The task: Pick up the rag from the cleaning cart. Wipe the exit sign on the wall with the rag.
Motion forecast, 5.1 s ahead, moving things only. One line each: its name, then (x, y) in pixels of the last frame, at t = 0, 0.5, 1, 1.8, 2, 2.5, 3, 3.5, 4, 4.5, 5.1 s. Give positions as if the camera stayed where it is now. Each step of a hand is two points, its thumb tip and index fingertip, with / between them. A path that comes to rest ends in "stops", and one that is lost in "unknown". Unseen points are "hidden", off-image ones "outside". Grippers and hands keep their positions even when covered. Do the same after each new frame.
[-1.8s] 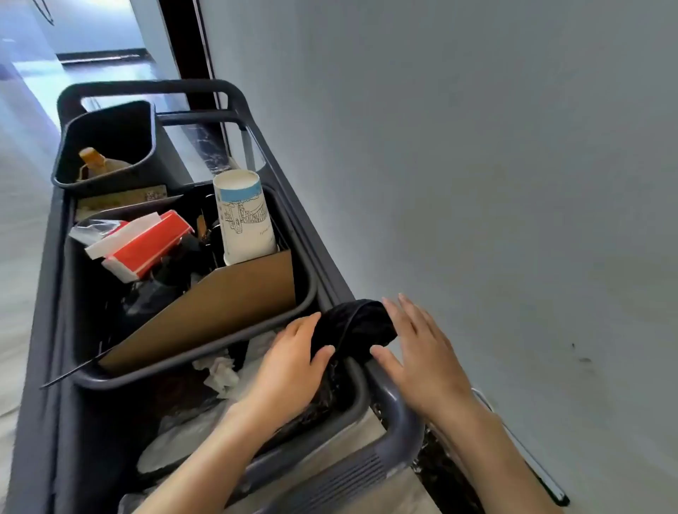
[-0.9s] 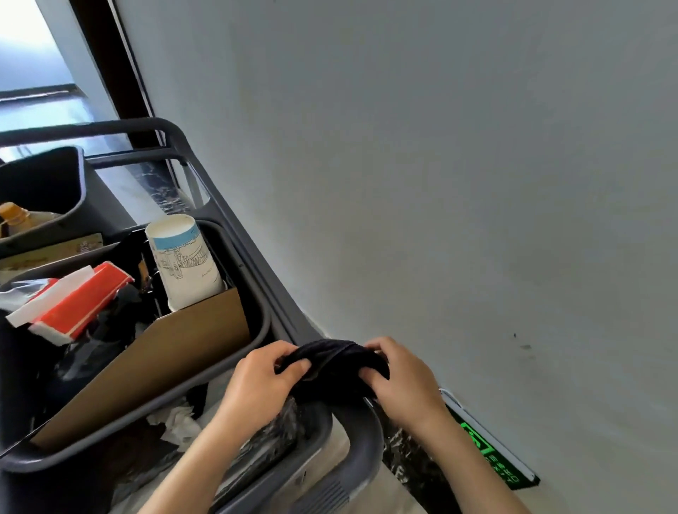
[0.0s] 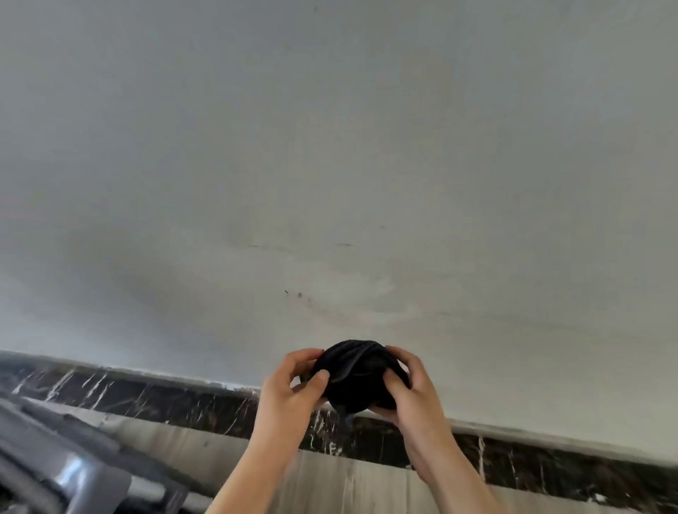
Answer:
black cloth rag: (355, 375) (373, 382) (361, 387) (358, 389) (342, 379) (307, 370) (329, 372) (365, 377) (376, 379) (380, 402) (389, 414)
left hand: (323, 375)/(324, 355) (346, 387)/(358, 377) (344, 390)/(345, 384) (340, 328)/(350, 319) (342, 320)/(352, 313) stops
right hand: (384, 366)/(379, 349) (380, 375)/(376, 362) (360, 389)/(362, 377) (354, 392)/(362, 378) (342, 387)/(343, 368) (310, 386)/(306, 366) (328, 390)/(331, 371) (361, 394)/(365, 378) (373, 394)/(378, 381) (382, 415)/(376, 404) (390, 419)/(387, 405)

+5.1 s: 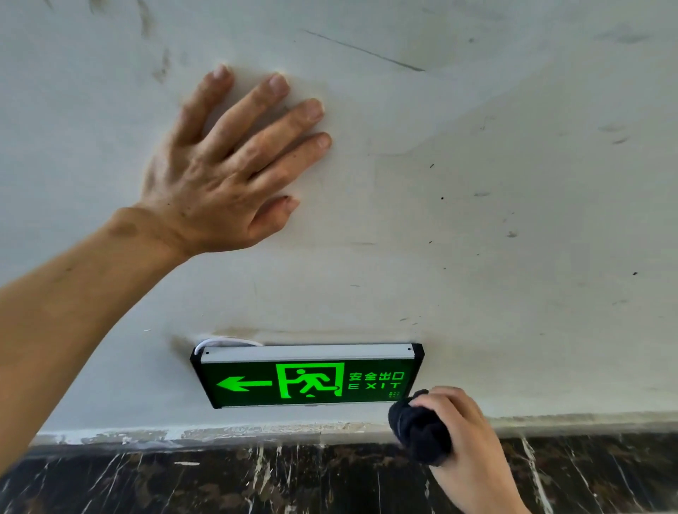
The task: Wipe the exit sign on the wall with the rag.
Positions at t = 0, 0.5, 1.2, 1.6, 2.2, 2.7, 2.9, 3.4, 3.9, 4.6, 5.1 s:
black cloth rag: (421, 428) (459, 354) (435, 370) (418, 399) (409, 445) (376, 428) (363, 429) (324, 430) (287, 431) (203, 444) (309, 454)
left hand: (291, 176)/(315, 110) (292, 179)/(317, 113) (291, 176)/(314, 111) (292, 176)/(315, 111) (291, 174)/(314, 109) (289, 174)/(311, 110) (287, 175)/(312, 110) (287, 178)/(313, 108) (288, 177)/(313, 111) (288, 178)/(318, 125) (288, 178)/(316, 112)
right hand: (421, 442)/(414, 406) (445, 357)/(472, 328) (426, 379)/(425, 362) (416, 410)/(419, 394) (404, 449)/(408, 436) (377, 417)/(387, 405) (366, 417)/(376, 405) (325, 418)/(332, 411) (290, 421)/(298, 414) (194, 449)/(199, 439) (294, 457)/(304, 437)

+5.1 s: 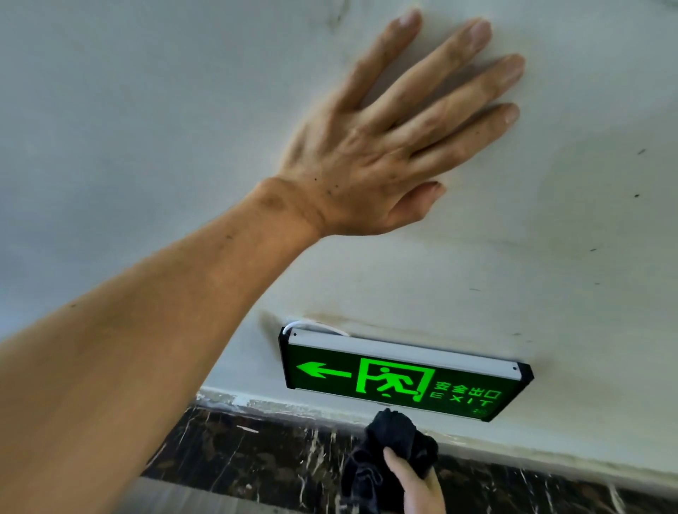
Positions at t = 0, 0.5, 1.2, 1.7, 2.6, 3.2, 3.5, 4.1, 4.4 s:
black cloth rag: (386, 458) (506, 423) (445, 395) (360, 387) (409, 438) (473, 418) (429, 411) (330, 391) (288, 386)
right hand: (371, 458)/(380, 438) (511, 406)/(558, 414) (433, 392)/(467, 379) (353, 385)/(365, 366) (405, 427)/(403, 422) (464, 418)/(489, 400) (418, 408)/(439, 393) (329, 390)/(338, 375) (289, 381)/(292, 367)

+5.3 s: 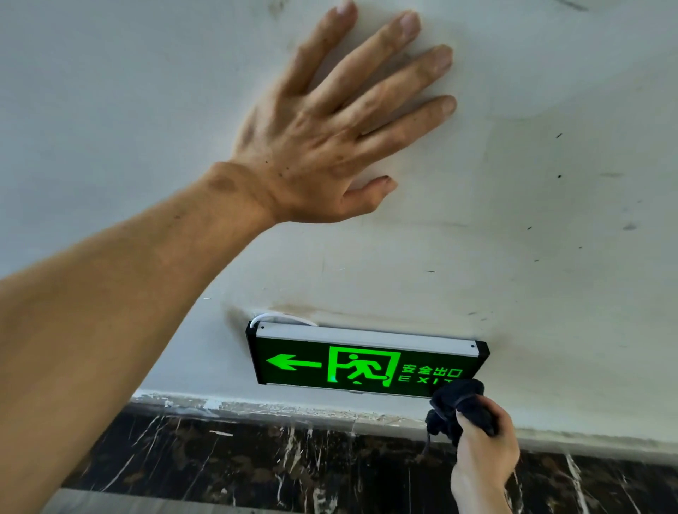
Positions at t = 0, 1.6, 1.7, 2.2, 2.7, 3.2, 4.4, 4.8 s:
black cloth rag: (459, 408) hidden hidden hidden (385, 430) (377, 435) (185, 358) (237, 339)

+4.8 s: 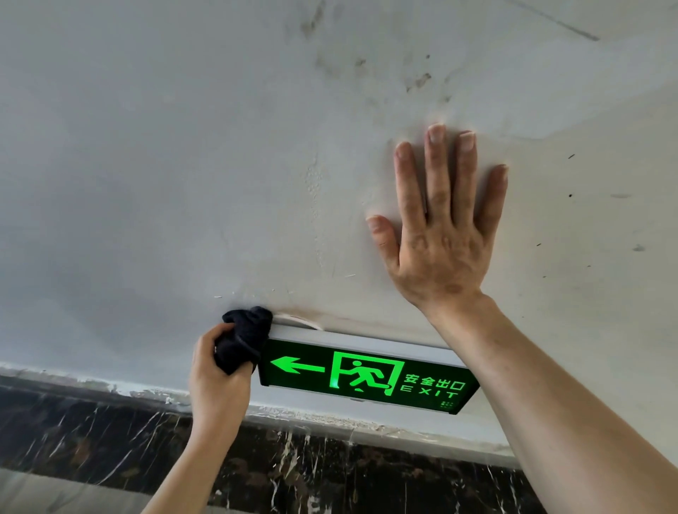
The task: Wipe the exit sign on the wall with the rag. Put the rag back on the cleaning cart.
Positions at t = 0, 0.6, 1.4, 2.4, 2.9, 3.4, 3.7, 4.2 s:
black cloth rag: (244, 338) (247, 374) (294, 446) (351, 470) (407, 409) hidden hidden hidden
left hand: (248, 364)/(238, 325) (245, 396)/(250, 363) (289, 459)/(294, 438) (365, 470)/(356, 418) (404, 462)/(374, 390) unknown
right hand: (375, 208)/(416, 137) (373, 210)/(408, 142) (375, 208)/(413, 141) (374, 428)/(370, 394) (479, 375)/(462, 369) unknown

